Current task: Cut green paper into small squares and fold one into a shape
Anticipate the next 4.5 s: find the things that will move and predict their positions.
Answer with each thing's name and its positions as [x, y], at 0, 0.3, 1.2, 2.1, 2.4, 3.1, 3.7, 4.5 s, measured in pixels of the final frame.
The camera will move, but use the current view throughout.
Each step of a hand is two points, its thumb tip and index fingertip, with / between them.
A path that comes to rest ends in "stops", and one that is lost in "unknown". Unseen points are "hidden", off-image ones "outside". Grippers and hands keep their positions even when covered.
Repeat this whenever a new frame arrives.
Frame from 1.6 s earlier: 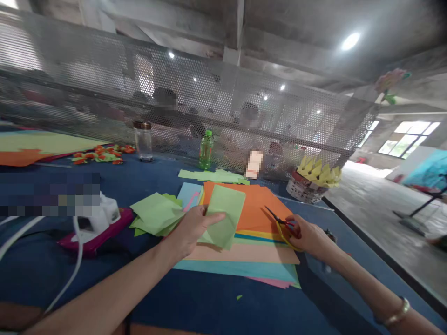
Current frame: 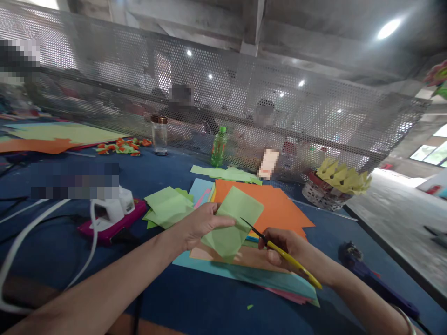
yellow-handled scissors: [277, 248] [277, 248] [275, 251] [274, 257] [274, 258] [273, 262] [271, 263] [270, 265]
light green paper sheet: [233, 221] [232, 222] [233, 225] [235, 234] [235, 235] [235, 241] [233, 243] [234, 247]
left hand: [240, 224]/[242, 222] [239, 223]/[241, 222] [239, 225]/[239, 223] [242, 232]/[243, 230] [242, 234]/[243, 231] [241, 239]/[242, 234] [241, 240]/[243, 234] [241, 244]/[246, 236]
right hand: [263, 257]/[262, 253] [262, 255]/[262, 253] [260, 261]/[267, 260] [258, 269]/[271, 269] [256, 267]/[271, 269] [258, 272]/[270, 271] [256, 275]/[269, 273] [255, 278]/[261, 273]

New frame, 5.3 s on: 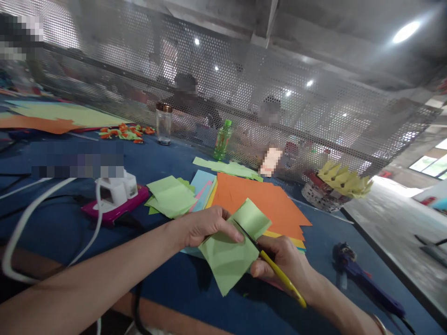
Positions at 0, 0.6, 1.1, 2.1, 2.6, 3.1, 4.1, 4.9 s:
yellow-handled scissors: [267, 260] [267, 262] [266, 261] [280, 234] [275, 234] [294, 222] [291, 226] [288, 229]
light green paper sheet: [232, 251] [229, 262] [229, 262] [230, 229] [238, 223] [257, 230] [254, 234] [251, 235]
small light green paper strip: [252, 219] [252, 223] [251, 223] [239, 202] stops
left hand: [244, 242]/[246, 237] [245, 250]/[249, 243] [245, 252]/[251, 243] [243, 215]/[238, 217] [246, 209]/[244, 210] [251, 224]/[239, 224] [253, 220]/[250, 227] [255, 219]/[247, 221]
right hand: [251, 272]/[259, 265] [250, 275]/[257, 266] [246, 273]/[259, 268] [265, 228]/[271, 238] [250, 236]/[262, 229] [271, 220]/[282, 211] [273, 221]/[280, 215] [269, 224]/[276, 217]

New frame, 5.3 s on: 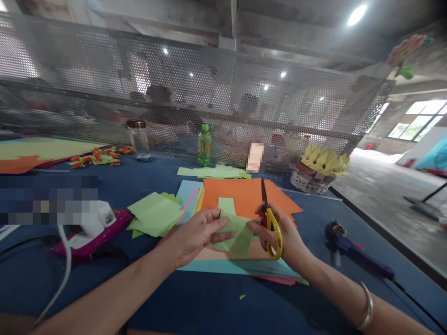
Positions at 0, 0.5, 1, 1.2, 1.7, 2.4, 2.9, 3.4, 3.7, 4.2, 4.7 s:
yellow-handled scissors: [270, 222] [269, 219] [267, 232] [266, 234] [266, 234] [270, 227] [261, 239] [260, 244] stops
light green paper sheet: [234, 234] [227, 224] [226, 227] [227, 227] [227, 228] [229, 229] [236, 242] [235, 244] [236, 245] [236, 246] [237, 248]
left hand: [234, 218]/[233, 223] [227, 212]/[230, 217] [227, 214]/[233, 215] [226, 215]/[233, 213] [227, 215]/[234, 214] [228, 216]/[234, 219] [237, 229]/[244, 227] [238, 232]/[246, 232] [238, 233]/[246, 233] [237, 233]/[246, 234] [238, 234]/[244, 241]
right hand: [251, 222]/[257, 216] [258, 231]/[262, 220] [256, 254]/[261, 231] [255, 254]/[259, 228] [256, 252]/[261, 230] [255, 243]/[269, 233] [248, 259]/[255, 238] [245, 264]/[262, 247] [244, 266]/[266, 250] [245, 264]/[271, 250] [248, 267]/[268, 248]

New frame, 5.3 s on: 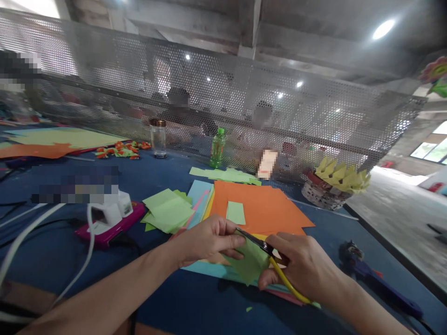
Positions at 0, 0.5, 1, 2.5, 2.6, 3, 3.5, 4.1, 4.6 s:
yellow-handled scissors: [272, 258] [271, 261] [271, 261] [284, 233] [280, 234] [277, 242] [281, 241] stops
light green paper sheet: [249, 260] [248, 264] [247, 265] [250, 228] [249, 233] [241, 250] [238, 233] [240, 248] [237, 249]
left hand: [251, 244]/[258, 248] [254, 250]/[261, 253] [255, 250]/[262, 254] [241, 218]/[242, 214] [245, 229]/[242, 209] [249, 251]/[246, 248] [250, 231]/[249, 224] [251, 237]/[250, 235] [248, 236]/[247, 236]
right hand: [256, 285]/[277, 262] [253, 283]/[278, 266] [254, 282]/[278, 266] [263, 239]/[271, 227] [262, 244]/[268, 232] [255, 261]/[262, 242] unknown

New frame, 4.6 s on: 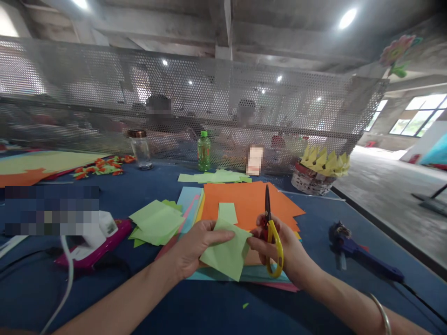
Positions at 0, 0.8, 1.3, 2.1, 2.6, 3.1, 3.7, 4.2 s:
yellow-handled scissors: [271, 233] [275, 229] [263, 242] [264, 243] [264, 244] [265, 246] stops
light green paper sheet: [227, 249] [221, 235] [223, 235] [226, 236] stops
left hand: [237, 234]/[238, 235] [229, 223]/[229, 225] [230, 223]/[231, 225] [230, 227]/[228, 232] [229, 225]/[229, 229] [229, 226]/[226, 231] stops
right hand: [247, 239]/[259, 228] [258, 228]/[258, 235] [248, 255]/[259, 242] [247, 262]/[254, 237] [248, 264]/[254, 238] [248, 264]/[259, 244] [249, 263]/[265, 249] [251, 261]/[265, 249]

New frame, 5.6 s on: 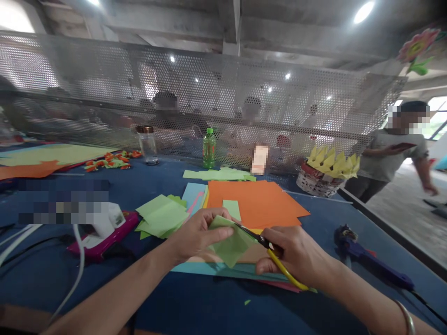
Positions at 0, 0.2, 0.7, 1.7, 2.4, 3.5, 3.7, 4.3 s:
yellow-handled scissors: [270, 249] [269, 252] [267, 254] [267, 259] [264, 261] [262, 266] stops
light green paper sheet: [231, 242] [231, 245] [233, 247] [232, 260] [231, 269] [230, 276] [230, 277] [230, 279]
left hand: [235, 229]/[229, 231] [236, 234]/[230, 235] [240, 240]/[237, 238] [240, 248]/[236, 242] [241, 259]/[244, 249] [243, 264]/[249, 250] stops
right hand: [255, 270]/[273, 255] [252, 280]/[272, 257] [250, 282]/[269, 257] [250, 294]/[266, 261] [249, 296]/[264, 264] [246, 307]/[260, 265] [245, 308]/[261, 266] [245, 306]/[265, 271]

